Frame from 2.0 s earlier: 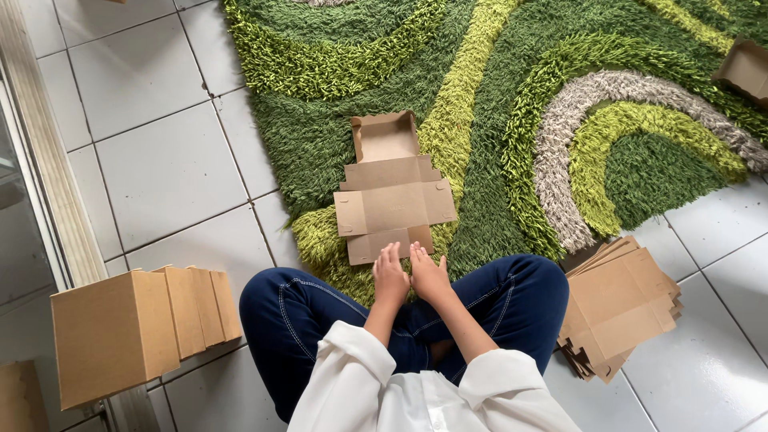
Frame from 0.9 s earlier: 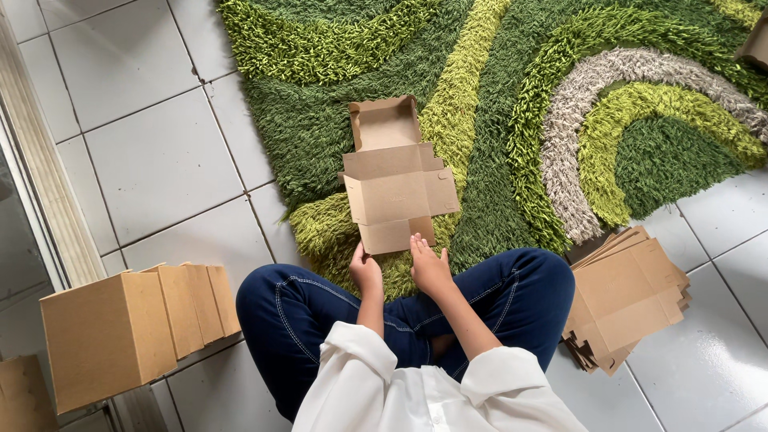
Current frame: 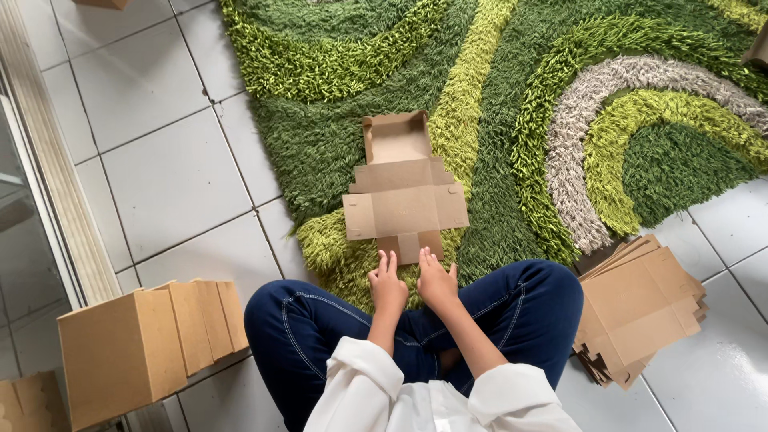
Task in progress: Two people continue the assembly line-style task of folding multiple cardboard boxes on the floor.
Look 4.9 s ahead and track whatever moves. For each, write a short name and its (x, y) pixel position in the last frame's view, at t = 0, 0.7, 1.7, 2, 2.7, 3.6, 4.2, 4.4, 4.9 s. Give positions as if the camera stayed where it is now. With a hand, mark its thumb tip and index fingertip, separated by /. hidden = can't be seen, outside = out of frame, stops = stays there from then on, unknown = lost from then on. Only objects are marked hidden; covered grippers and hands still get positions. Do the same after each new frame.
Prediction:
partly folded brown cardboard box: (402, 192) (419, 190) stops
left hand: (397, 284)/(392, 254) (401, 287)/(408, 260) (401, 289)/(401, 264) (405, 293)/(398, 265) (403, 293)/(402, 267) (400, 291)/(402, 265) (398, 283)/(400, 272) (399, 287)/(401, 282) (400, 288)/(402, 284)
right hand: (423, 279)/(422, 251) (421, 284)/(402, 253) (397, 260)/(392, 241) (391, 257)/(391, 235) (398, 265)/(395, 248) (406, 277)/(397, 259) (411, 283)/(397, 262) (410, 284)/(394, 263) (408, 281)/(392, 257)

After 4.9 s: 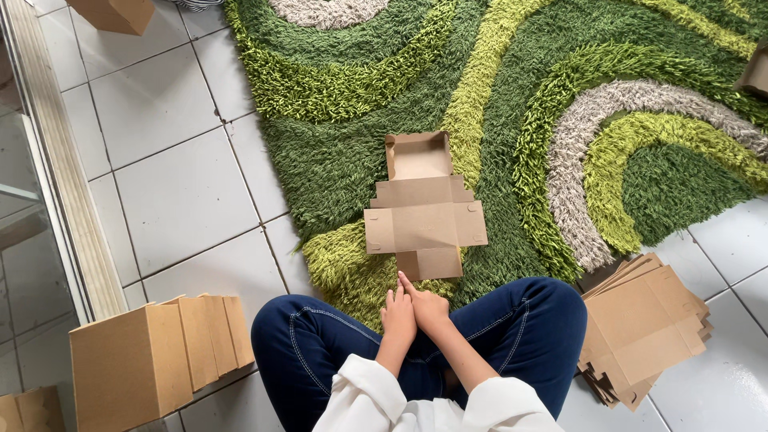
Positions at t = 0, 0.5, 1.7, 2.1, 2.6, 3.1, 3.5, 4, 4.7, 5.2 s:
left hand: (407, 304)/(409, 300) (409, 308)/(406, 300) (404, 310)/(405, 298) (404, 310)/(405, 297) (407, 311)/(406, 295) (404, 304)/(408, 294) (405, 303)/(408, 293) (405, 302)/(408, 294) (406, 305)/(406, 273) (410, 312)/(407, 273)
right hand: (416, 297)/(400, 273) (409, 288)/(397, 265) (397, 281)/(395, 256) (404, 288)/(397, 262) (409, 290)/(397, 270) (410, 292)/(398, 275) (412, 292)/(399, 277) (412, 291)/(402, 270) (426, 282)/(409, 256) (443, 284)/(455, 246)

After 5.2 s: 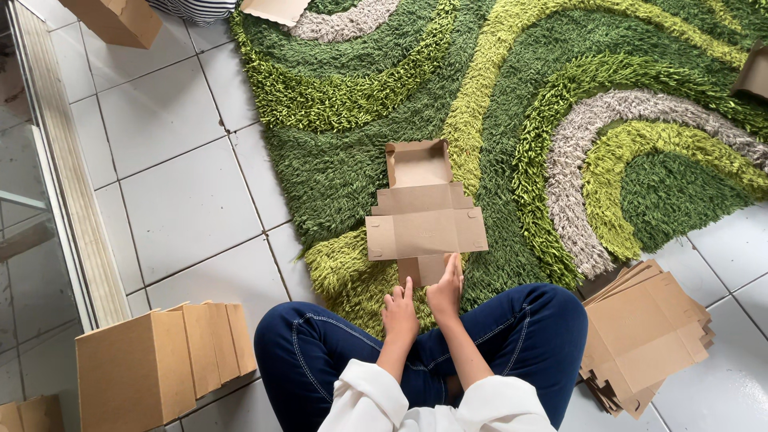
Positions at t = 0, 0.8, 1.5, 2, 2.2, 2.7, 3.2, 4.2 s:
partly folded brown cardboard box: (424, 215) (406, 215) stops
right hand: (443, 291)/(454, 254) (424, 299)/(422, 263) (435, 292)/(427, 263) (428, 284)/(430, 258) (426, 282)/(431, 258) (426, 281)/(431, 258) (428, 284)/(430, 259) (429, 297)/(430, 271)

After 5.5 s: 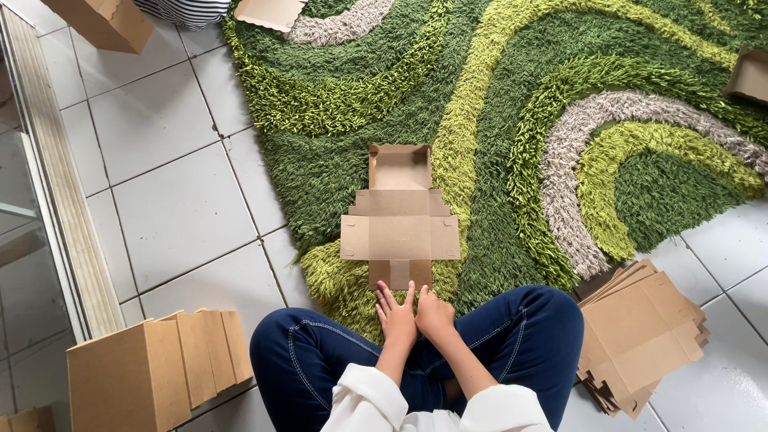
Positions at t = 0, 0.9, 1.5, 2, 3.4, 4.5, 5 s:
left hand: (405, 306)/(413, 282) (404, 309)/(412, 282) (404, 312)/(412, 282) (405, 309)/(413, 282) (403, 305)/(412, 283) (404, 305)/(413, 285) (388, 303)/(394, 292)
right hand: (425, 308)/(426, 286) (429, 306)/(427, 276) (429, 297)/(431, 262) (432, 297)/(432, 270) (428, 312)/(432, 289) (428, 310)/(428, 279) (426, 307)/(425, 284)

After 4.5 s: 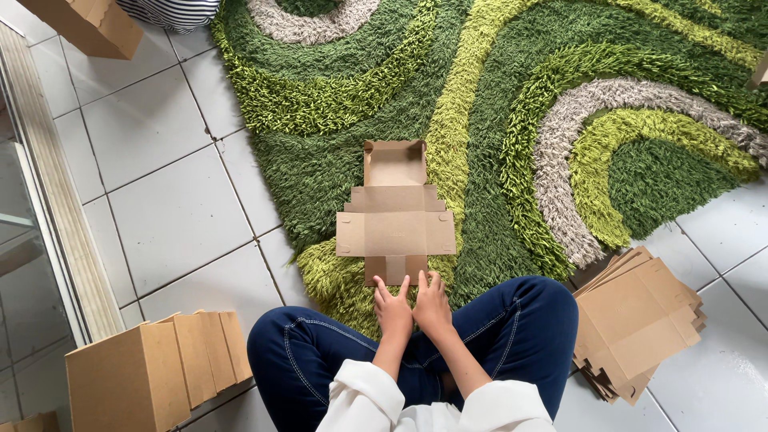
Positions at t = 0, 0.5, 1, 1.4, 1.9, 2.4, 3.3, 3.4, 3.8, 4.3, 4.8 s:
partly folded brown cardboard box: (395, 215) (396, 215) (396, 217) (394, 220) (397, 231) stops
left hand: (400, 299)/(410, 279) (385, 298)/(390, 286) (378, 285)/(366, 276) (392, 291)/(372, 280) (402, 304)/(380, 291) (405, 305)/(389, 273) (410, 306)/(417, 277) (409, 307)/(417, 276) (408, 307)/(417, 277) (410, 299)/(416, 281) (411, 298)/(415, 279)
right hand: (424, 303)/(423, 272) (422, 300)/(421, 277) (421, 302)/(421, 281) (412, 287)/(421, 283) (422, 293)/(425, 285) (419, 296)/(419, 285) (436, 274)/(458, 255) (441, 273)/(464, 257) (438, 284)/(424, 255) (420, 289)/(412, 263) (417, 283)/(415, 262)

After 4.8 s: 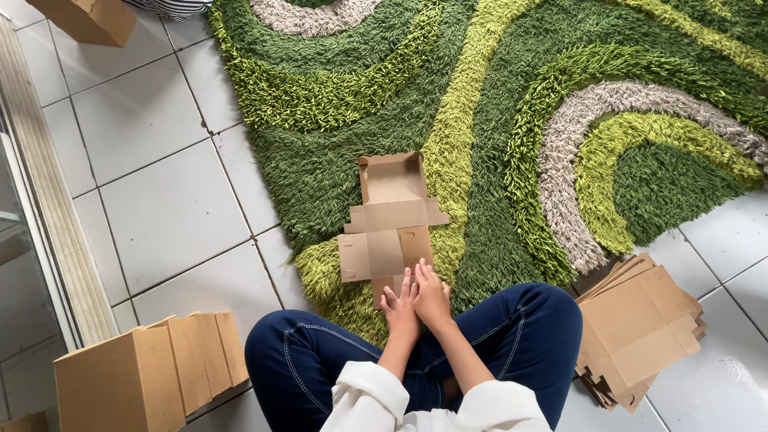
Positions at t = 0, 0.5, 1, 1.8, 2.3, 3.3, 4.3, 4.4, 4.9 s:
right hand: (419, 287)/(417, 265) (419, 279)/(434, 263) (420, 279)/(433, 260) (429, 271)/(429, 240) (436, 259)/(428, 233) (436, 261)/(427, 234) (422, 277)/(431, 256) (422, 277)/(431, 257) (429, 282)/(431, 262)

